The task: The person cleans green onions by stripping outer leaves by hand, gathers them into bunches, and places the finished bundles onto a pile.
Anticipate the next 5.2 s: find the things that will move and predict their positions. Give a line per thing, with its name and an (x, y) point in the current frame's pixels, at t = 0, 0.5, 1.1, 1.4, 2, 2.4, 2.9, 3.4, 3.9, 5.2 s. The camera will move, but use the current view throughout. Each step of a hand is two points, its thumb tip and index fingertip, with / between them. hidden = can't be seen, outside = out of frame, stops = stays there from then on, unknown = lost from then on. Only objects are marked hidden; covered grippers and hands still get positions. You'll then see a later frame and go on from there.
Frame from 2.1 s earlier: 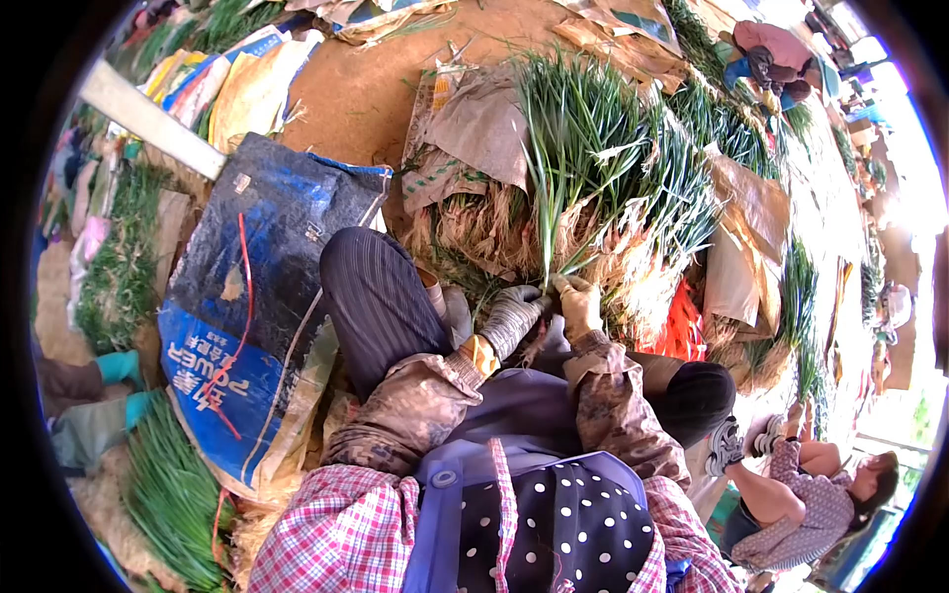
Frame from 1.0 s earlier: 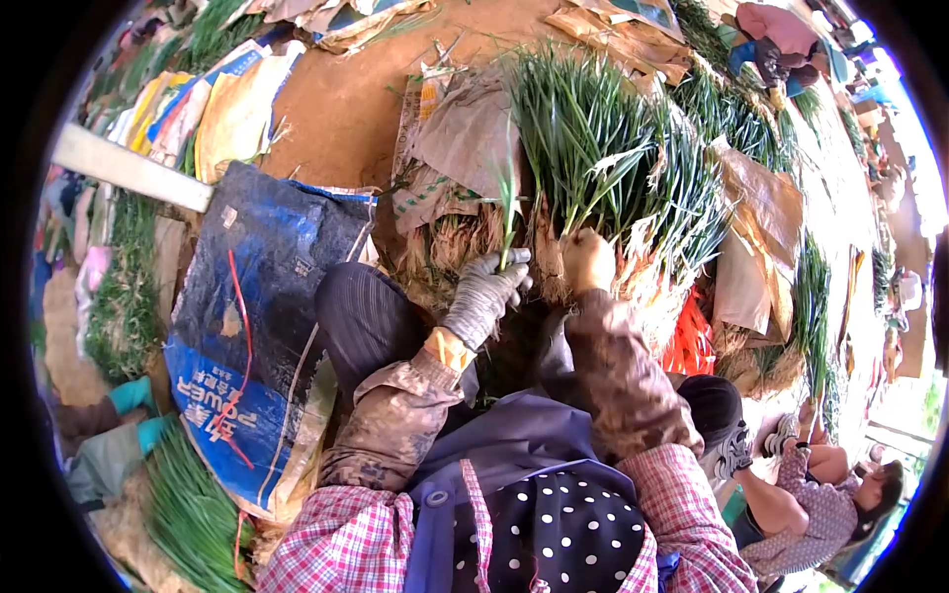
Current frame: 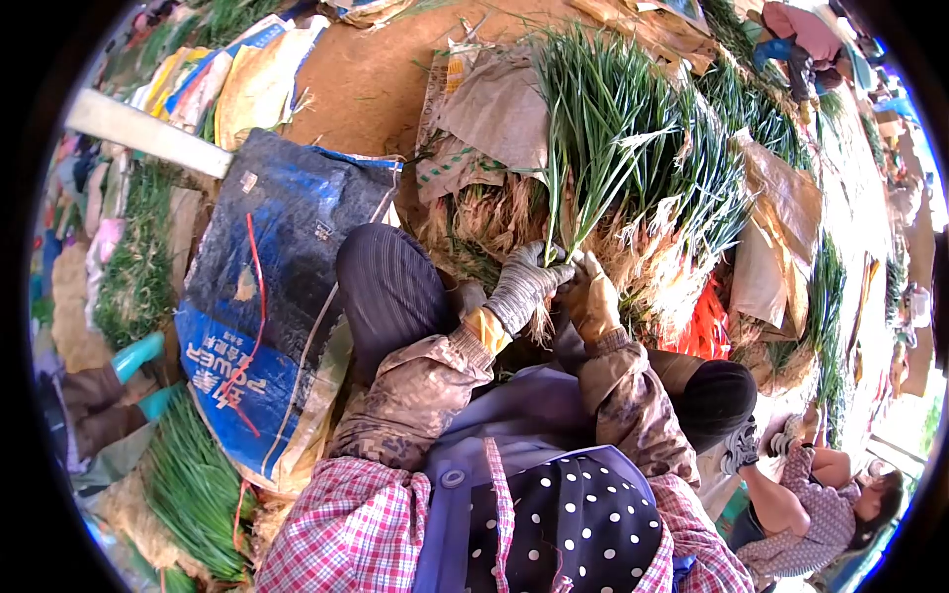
bunch of green onions: (558, 245) (556, 258) (551, 254) (551, 243) (465, 216) (529, 214) (551, 231) (556, 260) (548, 256) (525, 245)
left hand: (572, 270)/(563, 259) (567, 286)/(564, 276) (537, 286)/(534, 269) (546, 292)/(548, 276) (502, 248)/(510, 249) (555, 271)/(544, 265) (557, 282)/(556, 278) (558, 322)/(561, 311) (554, 291)/(551, 291) (541, 275)/(537, 280)
right hand: (585, 256)/(570, 256) (581, 244)/(568, 248) (565, 263)/(576, 269) (539, 268)/(553, 271) (551, 234)/(556, 216) (556, 264)/(562, 252) (566, 253)/(558, 250) (564, 254)/(550, 248) (544, 292)/(541, 286) (544, 294)/(545, 292)

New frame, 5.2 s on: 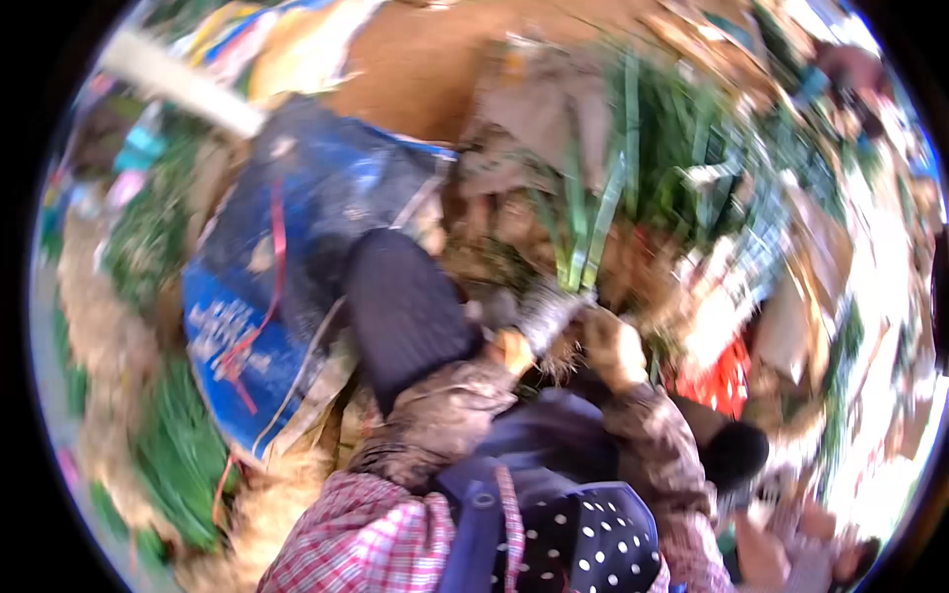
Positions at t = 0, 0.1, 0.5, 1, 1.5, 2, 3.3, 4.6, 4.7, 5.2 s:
bunch of green onions: (575, 259) (588, 239) (564, 236) (574, 257) (569, 261) (555, 253) (556, 255) (552, 243) stops
left hand: (587, 294)/(581, 298) (570, 286)/(568, 290) (545, 288)/(537, 296) (576, 307)/(574, 313) (577, 311)/(574, 303) (576, 293)/(576, 286) (577, 295)/(558, 294) (583, 278)/(567, 275) (581, 280)/(570, 281) (576, 279)/(565, 286)
right hand: (588, 315)/(588, 313) (597, 284)/(594, 284) (595, 259)/(592, 261) (595, 285)/(576, 288) (588, 292)/(587, 289) (625, 277)/(634, 272) (587, 270)/(583, 270) (574, 302)/(584, 296) (591, 274)/(586, 279) (575, 261)/(577, 262)

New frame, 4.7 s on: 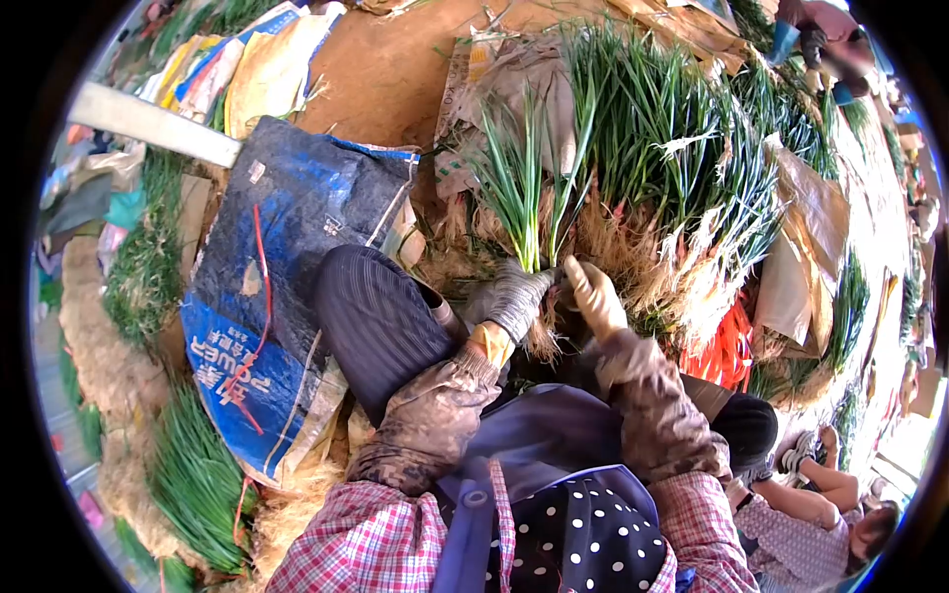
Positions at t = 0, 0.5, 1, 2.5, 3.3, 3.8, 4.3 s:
left hand: (561, 271)/(550, 272) (556, 270)/(546, 278) (555, 273)/(539, 275) (525, 279)/(517, 277) (532, 288)/(523, 290) (546, 280)/(545, 283) (536, 268)/(550, 267)
right hand: (570, 263)/(567, 268) (555, 251)/(557, 251) (569, 227)/(588, 219) (547, 245)/(556, 248) (561, 243)/(552, 250) (565, 271)/(571, 273) (557, 279)/(542, 268)

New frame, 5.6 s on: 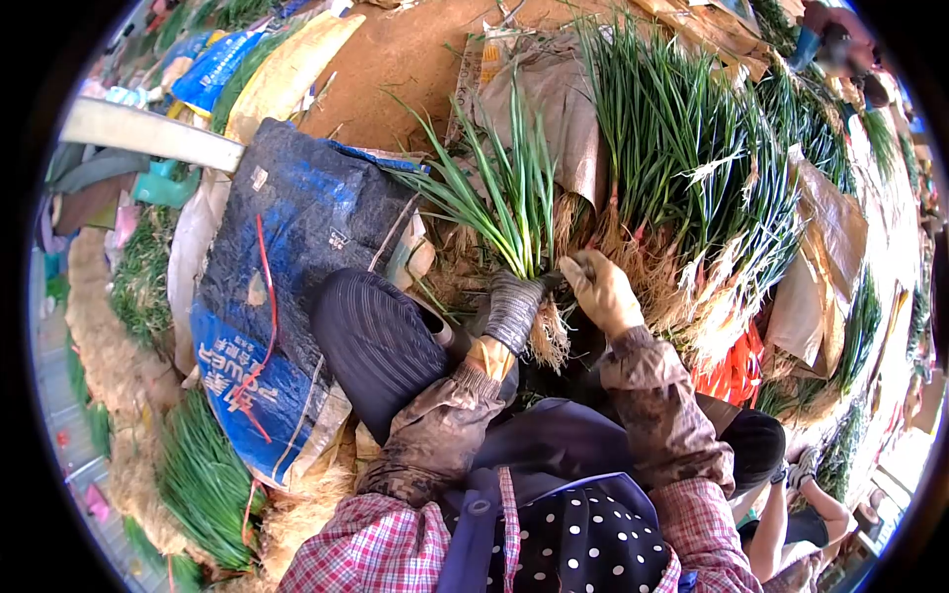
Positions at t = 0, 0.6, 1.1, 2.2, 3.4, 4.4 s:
bunch of green onions: (520, 237) (515, 246) (524, 255) (522, 249) (536, 262) (557, 270)
left hand: (545, 279)/(535, 281) (548, 276)/(543, 291) (561, 288)/(554, 288) (554, 288)/(545, 293) (569, 301)/(559, 303) (584, 322)/(582, 322)
right hand: (562, 268)/(573, 263) (561, 263)/(560, 259) (573, 267)/(563, 270) (600, 231)/(608, 234) (618, 240)/(624, 243) (601, 291)/(585, 286)

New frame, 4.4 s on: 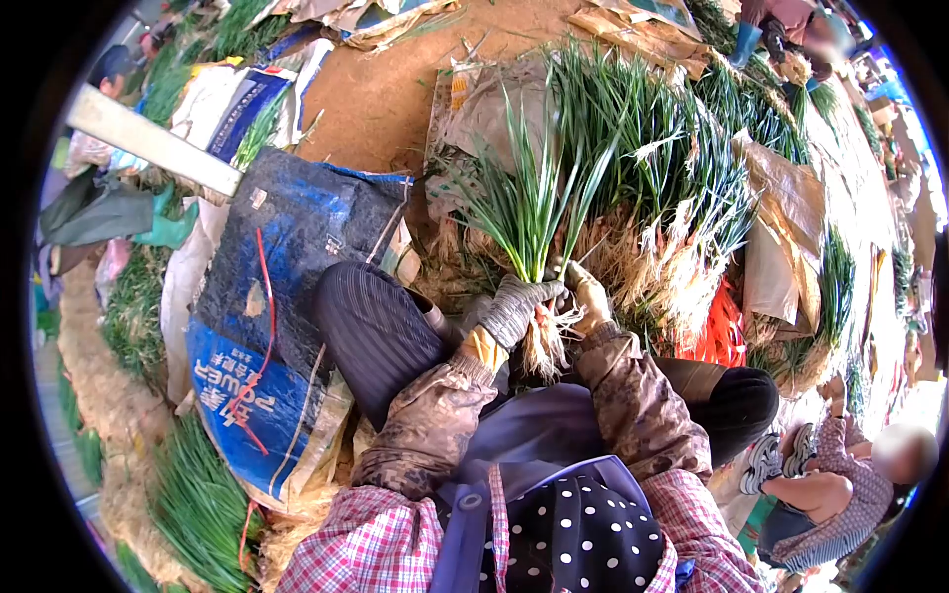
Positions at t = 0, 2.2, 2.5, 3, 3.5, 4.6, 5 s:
bunch of green onions: (529, 245) (518, 233) (512, 245) (517, 240) (516, 237) (522, 240) (509, 228)
left hand: (559, 282)/(557, 285) (545, 273)/(536, 273) (542, 277)/(535, 273) (546, 272)/(537, 280) (547, 271)/(541, 268) (551, 278)/(543, 289) (542, 258)/(538, 251)
right hand: (572, 262)/(557, 260) (558, 302)/(562, 296) (563, 244)/(569, 244) (545, 309)/(550, 295) (537, 297)/(538, 299) (555, 247)/(549, 255) (561, 272)/(563, 267)

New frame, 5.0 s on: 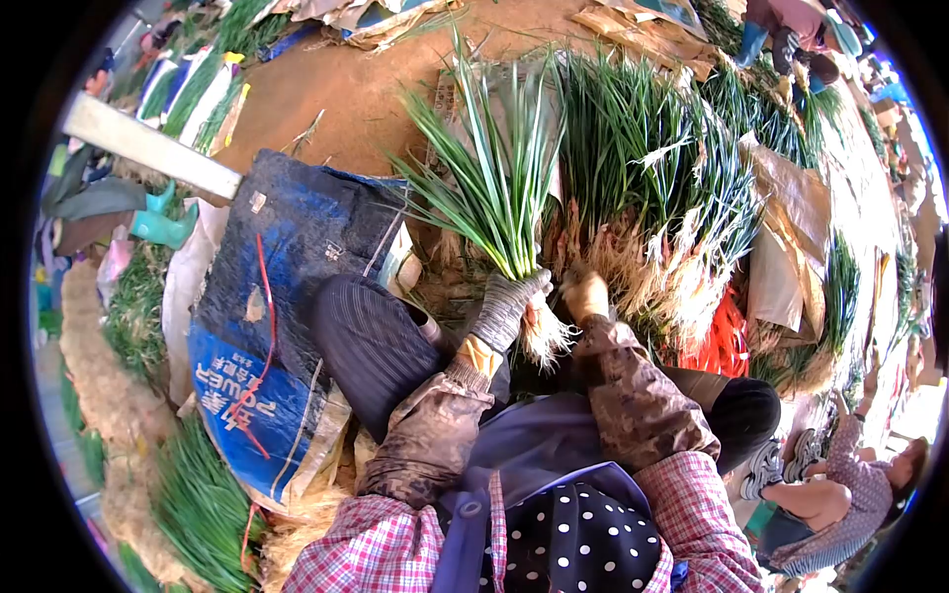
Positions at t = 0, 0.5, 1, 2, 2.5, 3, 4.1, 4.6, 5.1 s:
left hand: (545, 269)/(541, 260) (555, 285)/(549, 284) (547, 285)/(541, 299) (541, 273)/(536, 275) (537, 280)/(532, 277) (543, 283)/(537, 294) (541, 275)/(536, 262) (535, 277)/(530, 272) (539, 281)/(535, 284)
right hand: (565, 278)/(566, 273) (560, 310)/(565, 303) (547, 255)/(547, 258) (555, 294)/(557, 290) (562, 266)/(570, 261) (546, 239)/(536, 247) (561, 256)/(567, 256) (552, 325)/(555, 324) (561, 258)/(569, 256)

